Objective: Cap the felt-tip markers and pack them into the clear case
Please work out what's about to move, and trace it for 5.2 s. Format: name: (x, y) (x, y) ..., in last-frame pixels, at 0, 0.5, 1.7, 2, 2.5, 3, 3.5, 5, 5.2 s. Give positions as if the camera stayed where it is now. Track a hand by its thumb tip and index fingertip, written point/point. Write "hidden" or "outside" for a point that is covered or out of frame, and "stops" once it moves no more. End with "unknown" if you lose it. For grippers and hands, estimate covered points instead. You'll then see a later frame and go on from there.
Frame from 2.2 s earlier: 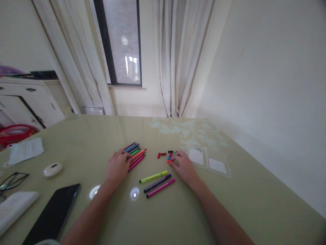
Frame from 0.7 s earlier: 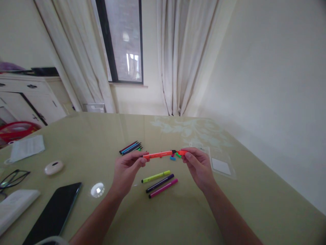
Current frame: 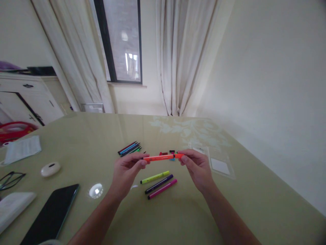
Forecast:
orange marker: (159, 158) (161, 157) (151, 174) stops
orange marker cap: (179, 156) (175, 157) hidden hidden (163, 168) stops
red marker: hidden hidden (139, 158) (138, 159) (144, 148) (154, 152) (156, 158) (159, 158) (159, 158)
red marker cap: (160, 154) (160, 154) (160, 154) (161, 157) (167, 157) (178, 151) (180, 151) (174, 158) (174, 157)
left hand: (147, 160)/(147, 156) (150, 158)/(151, 155) (133, 157)/(133, 161) (132, 158)/(132, 160) (142, 152)/(141, 152) (145, 155)/(144, 150) (145, 157)/(146, 155) (148, 158)/(149, 156) (150, 158)/(151, 156)
right hand: (182, 156)/(180, 153) (177, 158)/(175, 154) (161, 164)/(158, 158) (159, 164)/(160, 160) (167, 159)/(166, 160) (178, 153)/(178, 150) (180, 153)/(178, 150) (173, 159)/(171, 157) (174, 159)/(172, 156)

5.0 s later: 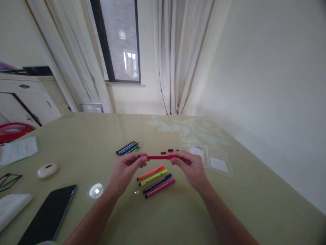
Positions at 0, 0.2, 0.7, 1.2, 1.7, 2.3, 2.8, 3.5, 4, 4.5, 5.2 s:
red marker: (157, 157) (157, 157) (153, 169) (152, 177) stops
red marker cap: (172, 157) (172, 156) (165, 163) (164, 169) stops
magenta marker: (137, 161) (137, 161) (137, 161) (138, 158) (147, 154) (150, 156) (148, 155) (153, 159) (154, 160) (150, 171) (147, 176)
magenta marker cap: (171, 154) (171, 154) (171, 154) (171, 154) (173, 156) (173, 153) (171, 155) (169, 157) (169, 159) (163, 166) hidden
left hand: (146, 157)/(147, 155) (148, 157)/(149, 155) (137, 150)/(139, 153) (136, 159)/(134, 162) (147, 155)/(146, 154) (147, 157)/(146, 153) (147, 158)/(144, 153) (151, 162)/(150, 158) (151, 162)/(150, 158) (136, 150)/(136, 150) (131, 158)/(129, 159)
right hand: (171, 158)/(169, 156) (172, 158)/(170, 155) (167, 163)/(165, 162) (170, 161)/(167, 159) (174, 157)/(172, 157) (175, 152)/(174, 152) (174, 157)/(174, 153) (171, 159)/(171, 156) (170, 160)/(169, 158) (164, 165)/(162, 164) (178, 154)/(175, 153)

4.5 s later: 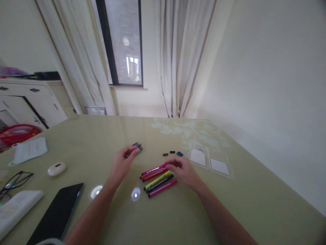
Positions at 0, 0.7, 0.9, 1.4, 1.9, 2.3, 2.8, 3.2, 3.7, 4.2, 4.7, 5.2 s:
bright green marker: (140, 151) (137, 155) (138, 155) (150, 152) (153, 155) (155, 156) (155, 156) (158, 159) (158, 160) (157, 171) (155, 174) (155, 174)
bright green marker cap: hidden (178, 157) (179, 158) (176, 152) (178, 153) (179, 157) (178, 156) (176, 157) (175, 159) (168, 165) (165, 167) (165, 167)
dark green marker: (135, 151) (135, 151) (135, 151) (135, 151) (135, 151) (135, 151) (135, 151) (135, 151) (135, 151) (135, 152) (138, 156) (148, 152)
left hand: (139, 151)/(139, 151) (134, 159)/(132, 160) (134, 158)/(133, 160) (146, 154)/(146, 152) (147, 158)/(147, 154) (150, 160)/(149, 155) (151, 161)/(149, 156) (153, 163)/(153, 158) (154, 164)/(153, 159) (130, 153)/(130, 152) (133, 157)/(132, 158) (145, 153)/(144, 150)
right hand: (166, 165)/(165, 165) (180, 156)/(176, 155) (180, 157)/(179, 156) (175, 153)/(175, 154) (178, 156)/(176, 151) (176, 159)/(179, 156) (176, 159)/(176, 155) (174, 159)/(173, 157) (173, 161)/(173, 161) (167, 166)/(166, 166) (173, 157)/(171, 160) (178, 158)/(177, 158)

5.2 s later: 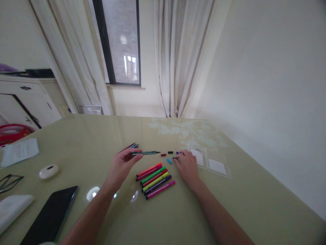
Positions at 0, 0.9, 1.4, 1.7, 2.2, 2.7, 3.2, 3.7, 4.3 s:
dark green marker: (145, 153) (152, 154) (153, 154) (153, 154) (155, 156) (161, 159) (160, 161) (153, 178) (154, 176)
dark green marker cap: (176, 158) (175, 154) (176, 155) (178, 153) (176, 156) (174, 158) (172, 160) (164, 171) hidden
left hand: (142, 154)/(141, 151) (143, 156)/(145, 152) (143, 156)/(145, 151) (144, 156)/(145, 152) (145, 158)/(147, 153) (153, 163)/(153, 158) (153, 162)/(154, 158) (127, 156)/(127, 154) (127, 157)/(126, 158)
right hand: (176, 158)/(175, 159) (176, 157)/(177, 152) (175, 158)/(180, 158) (177, 156)/(181, 152) (174, 159)/(175, 154) (172, 159)/(174, 157) (171, 160)/(172, 160) (162, 167)/(163, 169) (173, 158)/(167, 152)

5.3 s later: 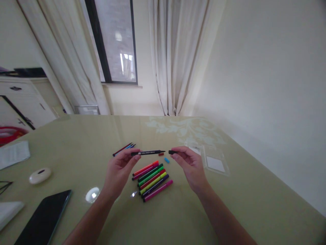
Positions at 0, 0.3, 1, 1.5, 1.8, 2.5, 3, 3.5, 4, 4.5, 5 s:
black marker: (148, 152) (149, 153) (148, 153) (150, 154) (151, 156) (156, 159) (150, 164) (151, 172) (149, 167) stops
black marker cap: (172, 152) (171, 153) (172, 153) (175, 152) (171, 155) (172, 158) (165, 160) (162, 165) hidden hidden hidden
dark blue marker: (125, 150) (125, 150) (125, 150) (125, 150) (125, 150) (125, 150) (125, 150) (126, 151) (128, 152) (144, 153) (146, 152)
dark blue marker cap: (176, 152) (176, 152) (176, 152) (176, 152) (176, 152) (176, 152) (176, 152) (176, 152) (172, 153) (169, 153) (170, 152)
left hand: (140, 156)/(138, 151) (140, 156)/(138, 151) (139, 156)/(138, 151) (141, 157)/(140, 152) (144, 159)/(143, 154) (148, 163)/(148, 158) (128, 149)/(131, 150) (121, 155)/(121, 152) (125, 154)/(125, 155) (139, 154)/(137, 150) (139, 154)/(138, 151)
right hand: (173, 155)/(173, 150) (173, 155)/(172, 150) (172, 157)/(177, 156) (174, 154)/(177, 151) (170, 158)/(174, 154) (169, 160)/(172, 159) (162, 162)/(164, 161) (163, 159)/(159, 161) (174, 157)/(171, 154) (171, 154)/(170, 153) (172, 155)/(173, 153)

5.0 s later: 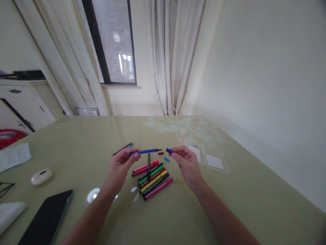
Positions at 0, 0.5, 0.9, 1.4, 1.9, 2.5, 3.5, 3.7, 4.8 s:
dark blue marker: (146, 151) (146, 152) (147, 153) (149, 154) (153, 158) (158, 153) (155, 174) stops
dark blue marker cap: (169, 150) (171, 150) (171, 151) (170, 152) (169, 157) (171, 152) (168, 170) stops
light blue marker: (129, 146) (129, 146) (129, 146) (129, 146) (129, 146) (129, 146) (129, 146) (120, 152) (144, 153)
light blue marker cap: (167, 159) (167, 159) (167, 159) (167, 159) (167, 159) (167, 159) (167, 159) (169, 159) (171, 151)
left hand: (139, 154)/(138, 151) (139, 155)/(138, 152) (140, 155)/(139, 152) (141, 157)/(140, 154) (146, 160)/(145, 156) (144, 161)/(151, 158) (127, 155)/(129, 151) (123, 156)/(122, 153) (142, 155)/(140, 152)
right hand: (172, 153)/(172, 152) (172, 155)/(175, 152) (172, 154)/(169, 147) (170, 155)/(171, 151) (166, 160)/(170, 157) (172, 152)/(173, 151) (168, 160)/(164, 160) (170, 161)/(167, 161) (171, 154)/(172, 150)

